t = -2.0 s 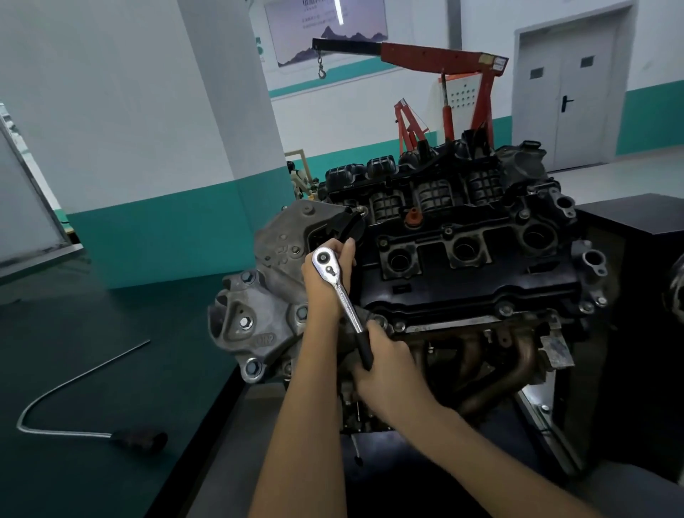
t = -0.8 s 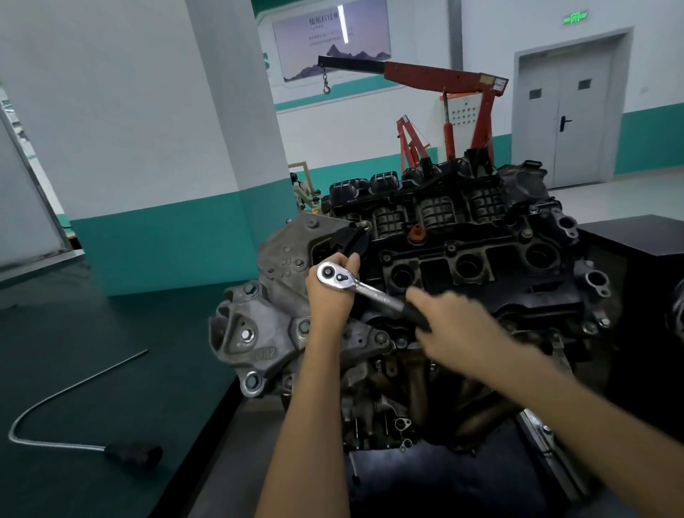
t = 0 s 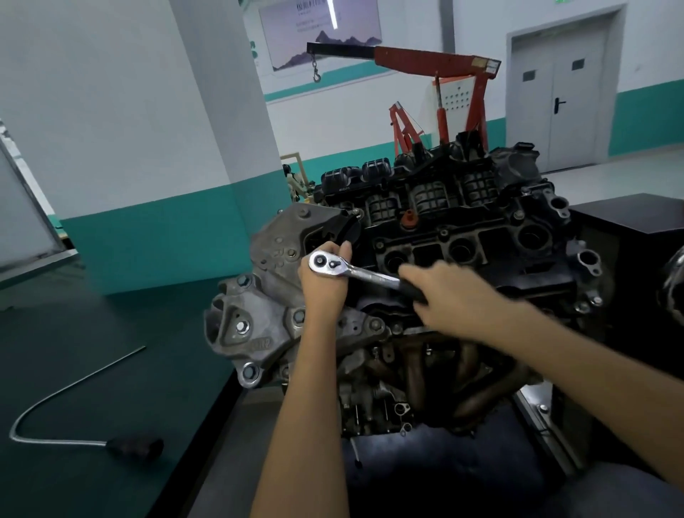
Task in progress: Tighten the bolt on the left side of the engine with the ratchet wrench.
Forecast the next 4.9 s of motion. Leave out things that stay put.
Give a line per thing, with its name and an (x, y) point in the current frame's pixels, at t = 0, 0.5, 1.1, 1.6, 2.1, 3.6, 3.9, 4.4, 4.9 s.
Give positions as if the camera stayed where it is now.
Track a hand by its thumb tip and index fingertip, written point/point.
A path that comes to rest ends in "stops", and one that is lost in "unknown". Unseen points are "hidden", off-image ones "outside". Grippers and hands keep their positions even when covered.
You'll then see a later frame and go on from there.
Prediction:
chrome ratchet wrench with black grip and socket extension: (369, 277) (371, 277) (346, 305) (367, 289) (373, 264) (375, 274) (368, 289) (370, 272) (338, 307)
right hand: (411, 298)/(402, 283) (416, 307)/(405, 296) (362, 358)/(361, 341) (399, 334)/(397, 318) (421, 279)/(405, 265) (419, 302)/(403, 284) (400, 331)/(392, 311) (419, 296)/(403, 278) (339, 365)/(343, 343)

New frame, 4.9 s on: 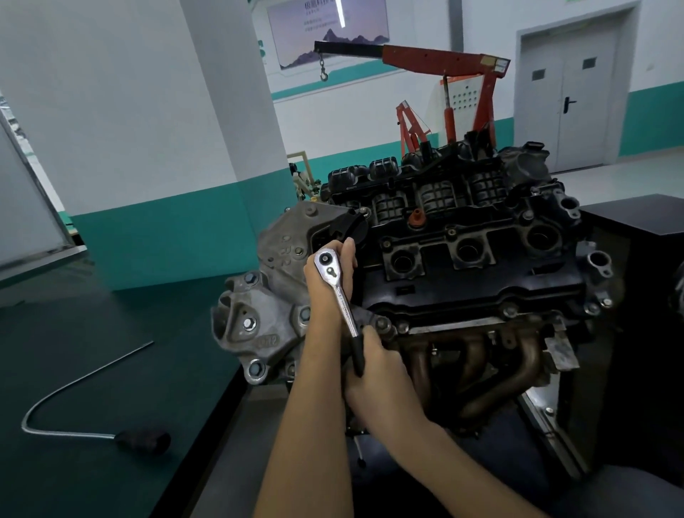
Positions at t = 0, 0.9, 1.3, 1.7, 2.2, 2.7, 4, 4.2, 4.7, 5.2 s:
chrome ratchet wrench with black grip and socket extension: (344, 305) (363, 296) (374, 285) (372, 288) (349, 301) (379, 263) (372, 289) (377, 258) (352, 301) (362, 299)
right hand: (345, 363)/(349, 342) (389, 350)/(382, 335) (409, 329)/(402, 310) (405, 336)/(396, 320) (361, 361)/(357, 335) (426, 270)/(406, 252) (405, 337)/(394, 320) (427, 262)/(408, 250) (368, 359)/(365, 333) (379, 357)/(377, 332)

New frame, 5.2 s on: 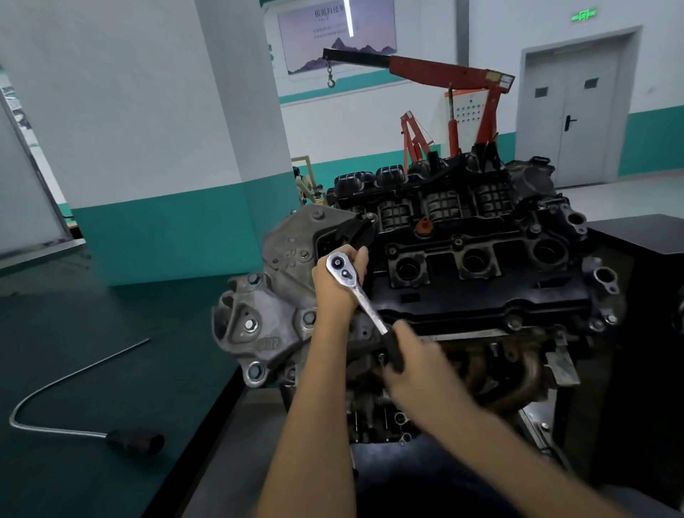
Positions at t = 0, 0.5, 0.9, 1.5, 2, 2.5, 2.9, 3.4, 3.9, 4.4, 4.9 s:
chrome ratchet wrench with black grip and socket extension: (367, 305) (389, 261) (352, 310) (377, 300) (385, 273) (348, 310) (382, 279) (382, 292) (352, 312) (383, 261) (368, 303)
right hand: (382, 365)/(381, 340) (436, 268)/(418, 247) (351, 369)/(359, 353) (400, 350)/(398, 329) (431, 292)/(417, 271) (347, 370)/(353, 343) (428, 302)/(416, 285) (421, 335)/(411, 319) (352, 372)/(358, 351) (432, 264)/(413, 250) (389, 362)/(384, 339)

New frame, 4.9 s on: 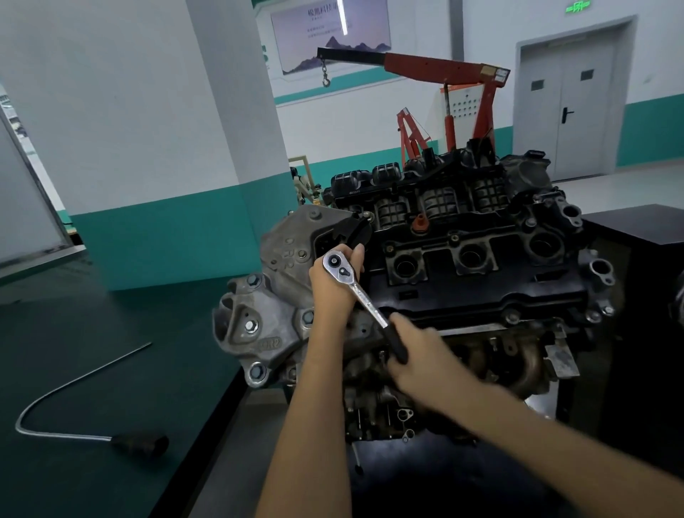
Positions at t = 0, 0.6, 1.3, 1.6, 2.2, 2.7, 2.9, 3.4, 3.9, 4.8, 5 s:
chrome ratchet wrench with black grip and socket extension: (367, 301) (349, 308) (355, 305) (376, 294) (352, 311) (382, 271) (361, 306) (385, 262) (356, 309) (380, 292) (382, 271)
right hand: (388, 358)/(383, 336) (351, 366)/(356, 345) (366, 364)/(369, 343) (407, 340)/(396, 316) (357, 367)/(361, 341) (429, 286)/(416, 268) (376, 361)/(378, 344) (434, 270)/(414, 250) (366, 365)/(368, 341) (414, 336)/(402, 309) (431, 285)/(414, 266)

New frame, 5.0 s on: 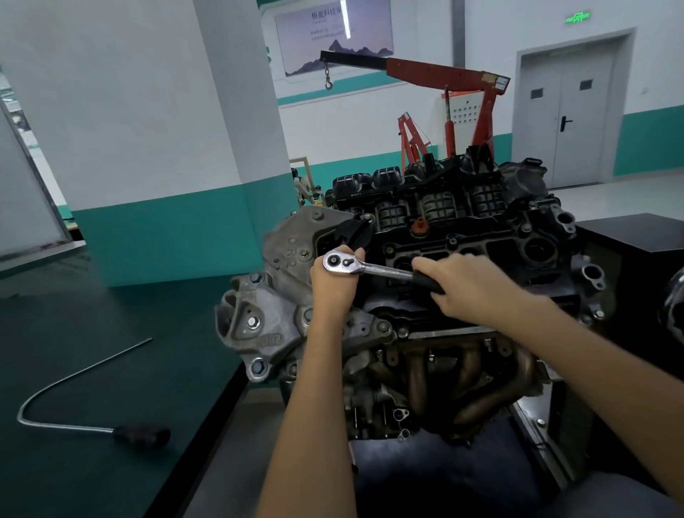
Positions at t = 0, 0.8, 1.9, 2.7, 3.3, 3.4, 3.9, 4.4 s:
chrome ratchet wrench with black grip and socket extension: (382, 271) (379, 287) (356, 307) (359, 305) (358, 305) (350, 308) (380, 273) (360, 298)
right hand: (429, 286)/(413, 267) (417, 320)/(406, 296) (365, 362)/(364, 340) (372, 363)/(369, 340) (371, 361)/(371, 337) (352, 365)/(356, 344) (425, 288)/(413, 264) (368, 336)/(377, 347)

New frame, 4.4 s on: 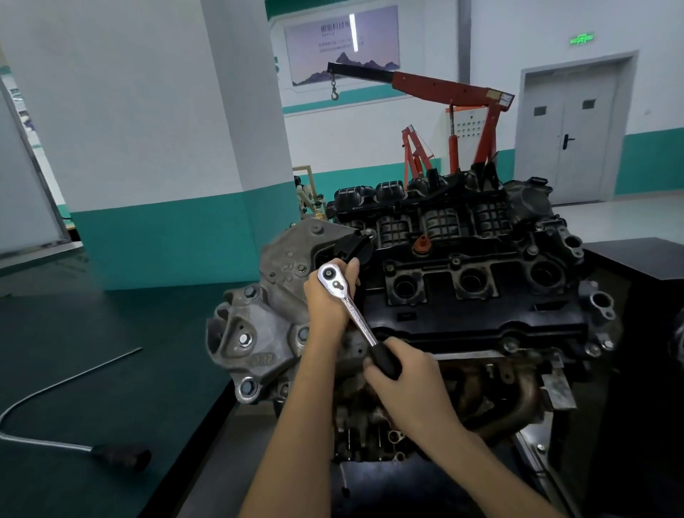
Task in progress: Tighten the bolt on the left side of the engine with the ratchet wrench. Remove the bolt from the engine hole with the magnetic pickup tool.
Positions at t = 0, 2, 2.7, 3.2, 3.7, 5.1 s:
chrome ratchet wrench with black grip and socket extension: (358, 318) hidden outside stops
flexible magnetic pickup tool with black handle: (2, 433) (2, 433) hidden hidden hidden (302, 234)

